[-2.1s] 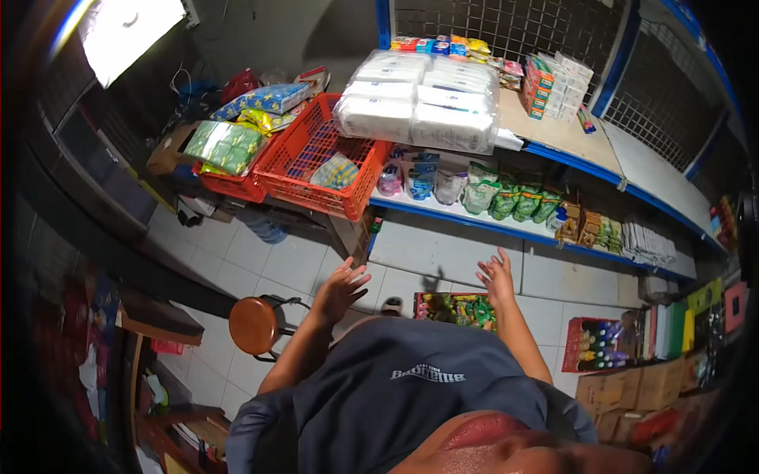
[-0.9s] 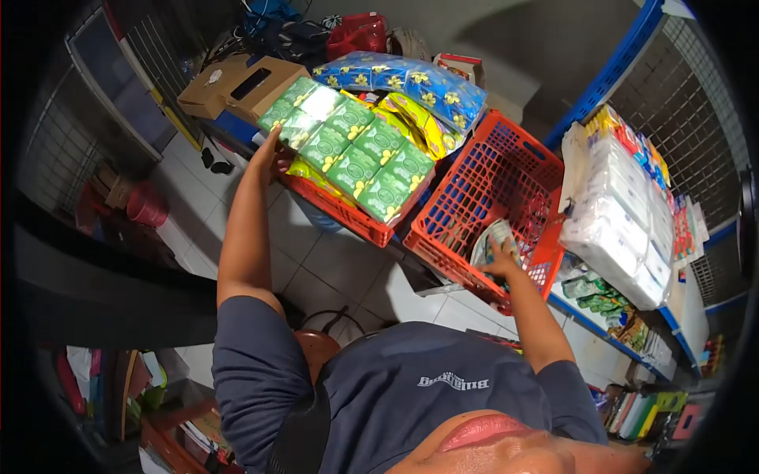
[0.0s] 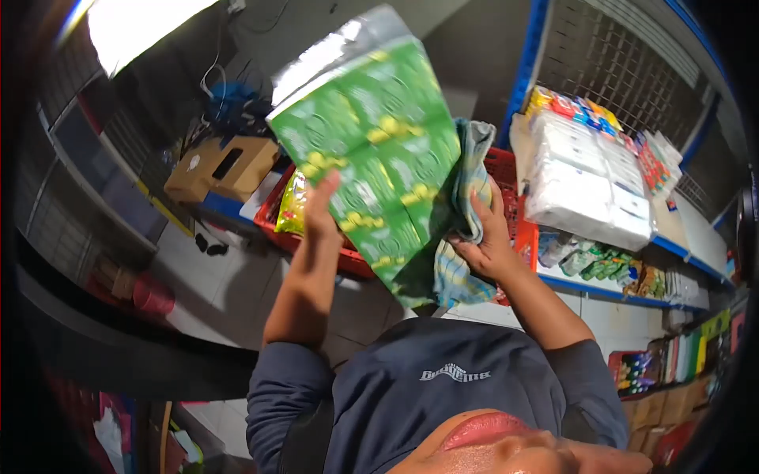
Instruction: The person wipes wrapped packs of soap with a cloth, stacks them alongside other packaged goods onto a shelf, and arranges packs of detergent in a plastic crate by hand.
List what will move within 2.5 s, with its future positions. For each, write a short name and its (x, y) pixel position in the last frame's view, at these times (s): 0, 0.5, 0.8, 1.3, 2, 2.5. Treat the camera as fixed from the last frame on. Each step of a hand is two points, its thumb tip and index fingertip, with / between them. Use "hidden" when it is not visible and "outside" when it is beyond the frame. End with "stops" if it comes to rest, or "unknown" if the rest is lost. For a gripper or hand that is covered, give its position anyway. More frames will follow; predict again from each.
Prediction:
green wrapped multipack: (370, 166) (429, 187) (440, 201) (526, 165) (434, 136) (407, 149)
blue and yellow checked cloth: (467, 219) (512, 222) (580, 198) (469, 198) (410, 232) (530, 227)
left hand: (334, 174)/(324, 147) (403, 221)/(390, 168) (418, 240)/(376, 176) (450, 242)/(432, 168) (357, 151)/(404, 137) (303, 163)/(330, 135)
right hand: (451, 236)/(463, 189) (485, 245)/(511, 184) (559, 240)/(571, 203) (446, 234)/(441, 174) (418, 278)/(402, 252) (535, 223)/(555, 190)

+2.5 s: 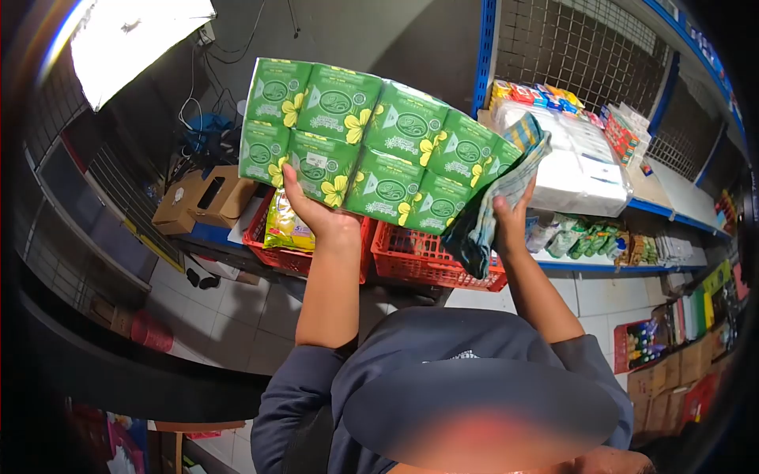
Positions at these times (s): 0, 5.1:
blue and yellow checked cloth: (498, 201) (626, 263)
right hand: (501, 195)/(517, 165) (617, 267)/(606, 255)

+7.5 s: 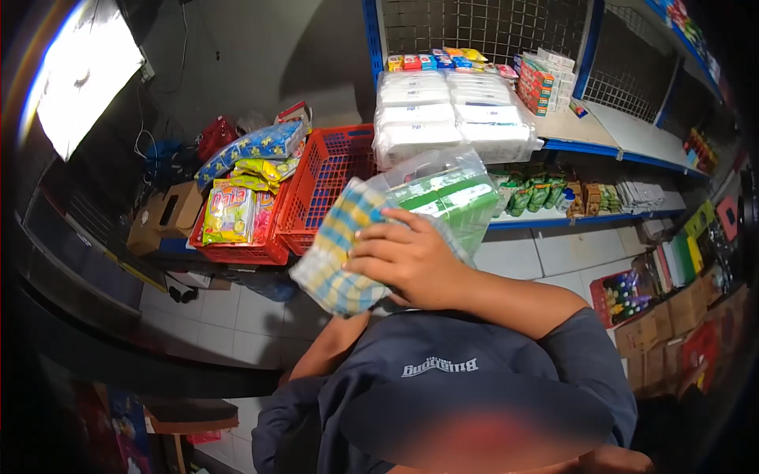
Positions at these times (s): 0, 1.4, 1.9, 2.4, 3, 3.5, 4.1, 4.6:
green wrapped multipack: (441, 211) (255, 166) (287, 139) (369, 114) (388, 130) (371, 121) (365, 123) (349, 134)
blue and yellow checked cloth: (344, 251) hidden hidden (340, 194) stops
left hand: (395, 278)/(383, 232) (252, 207)/(251, 168) (283, 190)/(290, 158) (280, 149)/(264, 128) (299, 152)/(308, 139) (296, 162)/(307, 142) (281, 174)/(290, 151) (261, 190)/(279, 167)
right hand: (387, 280)/(350, 264) (333, 176)/(314, 164) (383, 155)/(369, 150) (469, 139)/(467, 120) (496, 145)/(490, 127) (313, 181)/(302, 117) (330, 169)/(342, 112) (371, 129)/(400, 81)

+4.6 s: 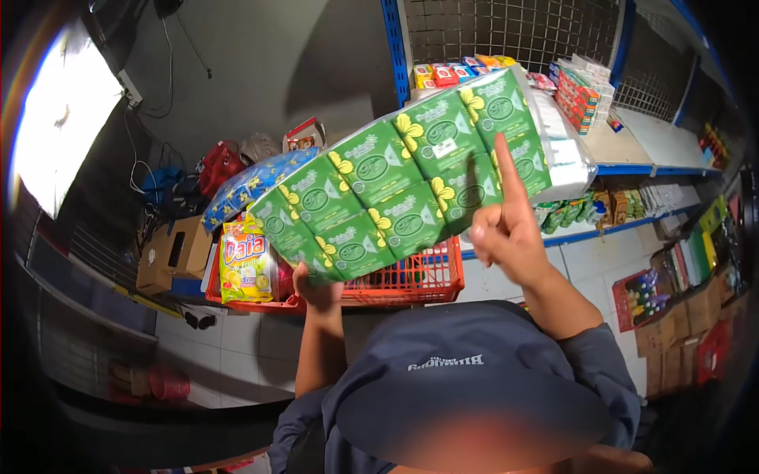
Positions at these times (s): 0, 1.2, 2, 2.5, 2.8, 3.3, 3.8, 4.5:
green wrapped multipack: (397, 184) (415, 165) (441, 167) (463, 109) (504, 96) (499, 104) (493, 100) (493, 100)
left hand: (298, 268)/(312, 230) (324, 252)/(330, 216) (322, 239)/(349, 223) (340, 126)/(372, 124) (414, 96)/(421, 98) (417, 95)/(429, 95) (471, 160)/(459, 123) (267, 247)/(259, 232)
right hand: (472, 230)/(496, 146) (403, 310)/(385, 240) (563, 155)/(548, 124) (574, 112)/(576, 90) (587, 120)/(595, 103) (583, 135)/(597, 119) (534, 153)/(533, 124) (325, 193)/(324, 202)

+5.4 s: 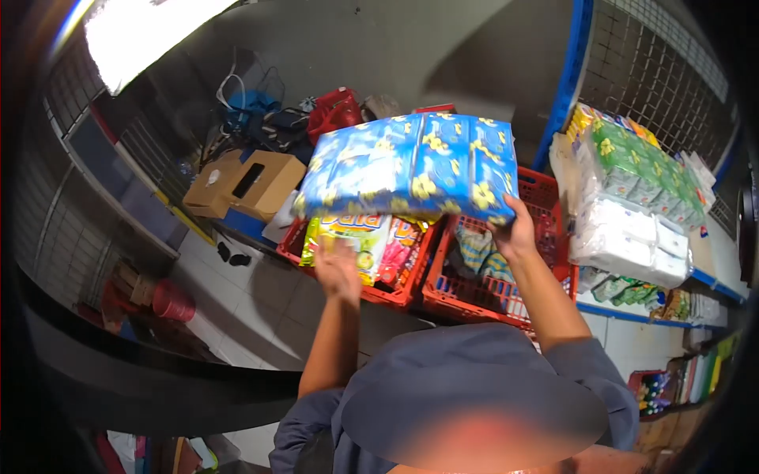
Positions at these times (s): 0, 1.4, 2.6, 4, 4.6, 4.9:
blue and yellow checked cloth: (484, 254) (527, 219) (364, 217) (494, 246) (523, 226) (541, 192)
blue wrapped multipack: (409, 166) (412, 252) (404, 254) (405, 252) (417, 249) (410, 220)
left hand: (317, 245)/(327, 235) (339, 286)/(298, 266) (395, 300)/(367, 267) (375, 285)/(355, 255) (326, 261)/(324, 245) (329, 272)/(290, 230)
right hand: (506, 196)/(499, 186) (536, 224)/(535, 219) (356, 240)/(344, 220) (488, 235)/(499, 226) (521, 223)/(508, 223) (534, 215)/(531, 199)

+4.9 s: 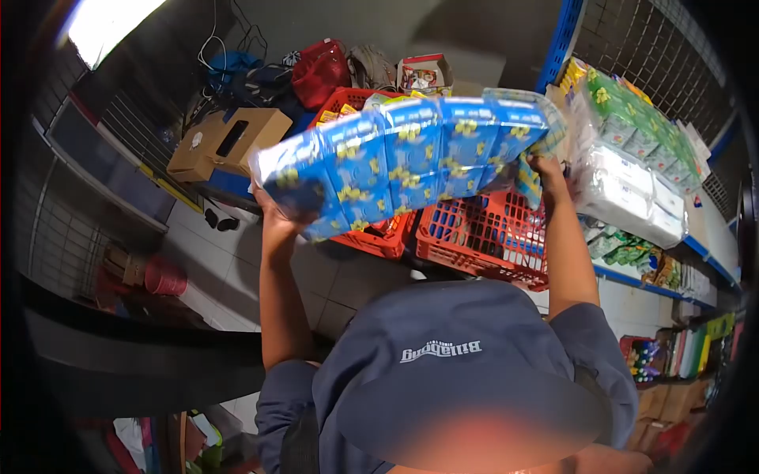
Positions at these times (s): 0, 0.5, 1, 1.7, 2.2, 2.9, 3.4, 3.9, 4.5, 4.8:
blue and yellow checked cloth: (536, 136) (406, 139) (349, 199) (516, 171) (522, 127) (407, 165) (435, 155) (398, 136) (339, 226) (453, 145)
blue wrapped multipack: (401, 160) (391, 190) (429, 185) (398, 183) (380, 157) (378, 180) (372, 182) (372, 183) (378, 179) (372, 185)
left hand: (318, 212)/(276, 172) (331, 226)/(266, 183) (328, 234)/(289, 202) (329, 221)/(291, 186) (308, 212)/(255, 215) (310, 249)/(285, 230) (325, 230)/(303, 209) (327, 229)/(303, 208) (299, 235)/(276, 220) (295, 217)/(280, 209)
right hand: (530, 157)/(526, 141) (426, 175)/(402, 115) (355, 242)/(304, 193) (516, 193)/(508, 138) (503, 156)/(514, 111) (409, 191)/(396, 142) (411, 177)/(410, 140) (363, 147)/(370, 116) (356, 258)/(332, 243) (465, 127)/(458, 124)

